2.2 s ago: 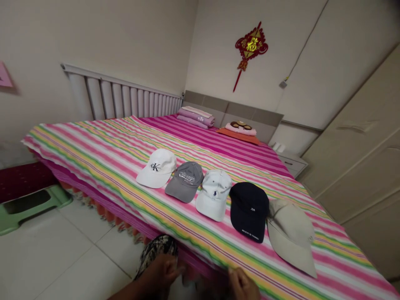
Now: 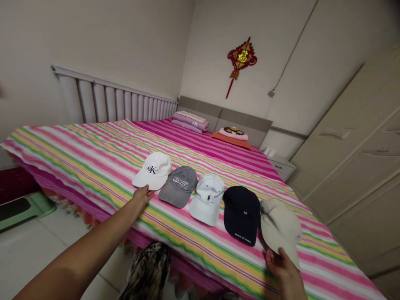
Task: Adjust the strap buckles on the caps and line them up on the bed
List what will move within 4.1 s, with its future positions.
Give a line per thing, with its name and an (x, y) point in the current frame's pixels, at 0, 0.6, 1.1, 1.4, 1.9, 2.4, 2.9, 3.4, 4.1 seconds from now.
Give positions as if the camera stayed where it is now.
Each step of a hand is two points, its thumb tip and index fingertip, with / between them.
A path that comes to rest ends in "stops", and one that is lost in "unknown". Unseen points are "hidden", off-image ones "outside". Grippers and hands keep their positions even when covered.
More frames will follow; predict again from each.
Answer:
white CK logo cap: (153, 172) (153, 172) (153, 172) (153, 172) (153, 172) (153, 172) (153, 172) (168, 170) outside
gray cap with white lettering: (179, 186) (181, 185) (189, 184) (196, 187) (183, 186) (186, 188) stops
navy cap: (241, 214) (241, 214) (241, 214) (232, 203) (229, 201) (220, 191) (213, 197) stops
beige cap: (281, 229) (274, 224) (267, 213) (257, 208) (258, 206) (249, 196) (239, 203) stops
left hand: (148, 183)/(150, 184) (168, 190)/(167, 188) (178, 193)/(179, 190) (180, 194)/(182, 189) (169, 192)/(164, 187) (175, 196)/(169, 190) (154, 190)/(154, 192) (158, 197)/(158, 190) unknown
right hand: (273, 247)/(278, 246) (261, 239)/(263, 239) (252, 231)/(255, 227) (244, 227)/(248, 227) (248, 224)/(252, 224) (236, 212)/(240, 214) (232, 228)/(234, 229) (219, 251)/(214, 254) (264, 278)/(258, 266)

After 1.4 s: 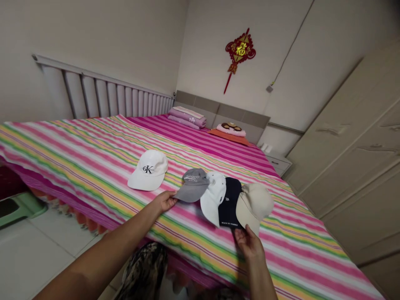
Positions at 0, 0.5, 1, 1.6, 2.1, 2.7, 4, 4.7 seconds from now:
white CK logo cap: (149, 170) (149, 170) (149, 170) (147, 171) (162, 168) outside outside outside
gray cap with white lettering: (193, 185) (178, 185) (182, 187) stops
navy cap: (230, 203) (227, 200) (217, 190) (210, 195) stops
beige cap: (254, 206) (256, 204) (247, 194) (237, 201) stops
left hand: (176, 192)/(178, 188) (165, 190)/(160, 185) (170, 194)/(165, 188) (149, 188)/(148, 191) (153, 196)/(153, 189) unknown
right hand: (242, 224)/(246, 224) (245, 221)/(250, 222) (233, 210)/(237, 212) (230, 226)/(231, 227) (216, 250)/(211, 254) (263, 283)/(256, 269) (245, 291)/outside outside/(236, 285)

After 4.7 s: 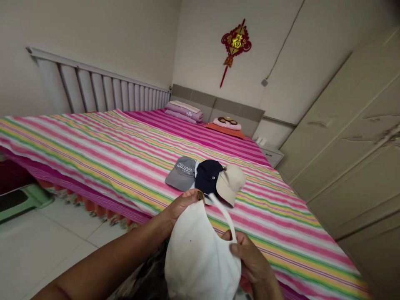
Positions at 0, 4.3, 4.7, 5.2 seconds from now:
white CK logo cap: (201, 253) (156, 165) stops
gray cap with white lettering: (182, 173) (192, 241) (198, 243) (194, 255)
left hand: (201, 195)/(200, 201) (174, 225)/(188, 227) (183, 228)/(196, 214) (199, 228)/(205, 223)

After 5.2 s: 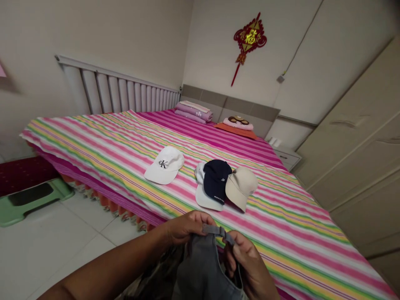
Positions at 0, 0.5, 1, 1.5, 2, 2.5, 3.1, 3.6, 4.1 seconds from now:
gray cap with white lettering: (205, 268) (198, 272) (202, 270) (203, 271) (200, 271) (199, 270) (201, 269) (197, 268) (195, 251)
left hand: (209, 235)/(215, 230) (217, 240)/(214, 234) (217, 235)/(215, 236) (217, 233)/(214, 235) (216, 236)/(213, 237) (217, 232)/(211, 231) (216, 232)/(211, 230) (201, 213)/(202, 217) (193, 197)/(192, 201)
right hand: (234, 244)/(225, 244) (222, 243)/(220, 232) (224, 239)/(222, 248) (228, 236)/(228, 246) (225, 233)/(224, 235) (221, 244)/(214, 231) (235, 225)/(232, 234) (236, 232)/(240, 246) (223, 227)/(219, 226)

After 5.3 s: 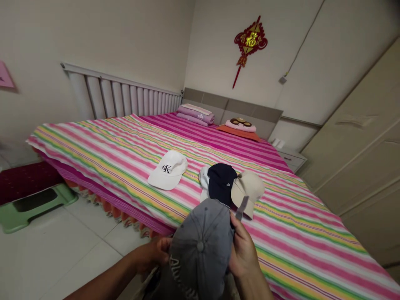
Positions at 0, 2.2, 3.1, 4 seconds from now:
gray cap with white lettering: (201, 248) (168, 168) stops
pale blue polo logo cap: (204, 180) (209, 194) (189, 183) (220, 271)
left hand: (171, 266)/(183, 252) (206, 200)/(205, 205) (170, 206)/(169, 194) (210, 230)/(216, 227)
right hand: (228, 213)/(223, 209) (223, 202)/(225, 201) (216, 202)/(208, 205) (254, 266)/(240, 250)

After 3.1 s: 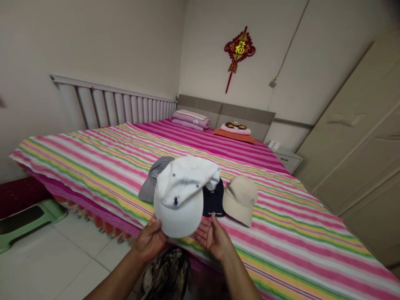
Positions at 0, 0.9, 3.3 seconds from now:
pale blue polo logo cap: (183, 194) (219, 295) (174, 258)
left hand: (162, 221)/(162, 207) (204, 249)/(212, 243) (153, 242)/(162, 239)
right hand: (213, 212)/(204, 216) (254, 291)/(239, 270) (210, 220)/(206, 220)

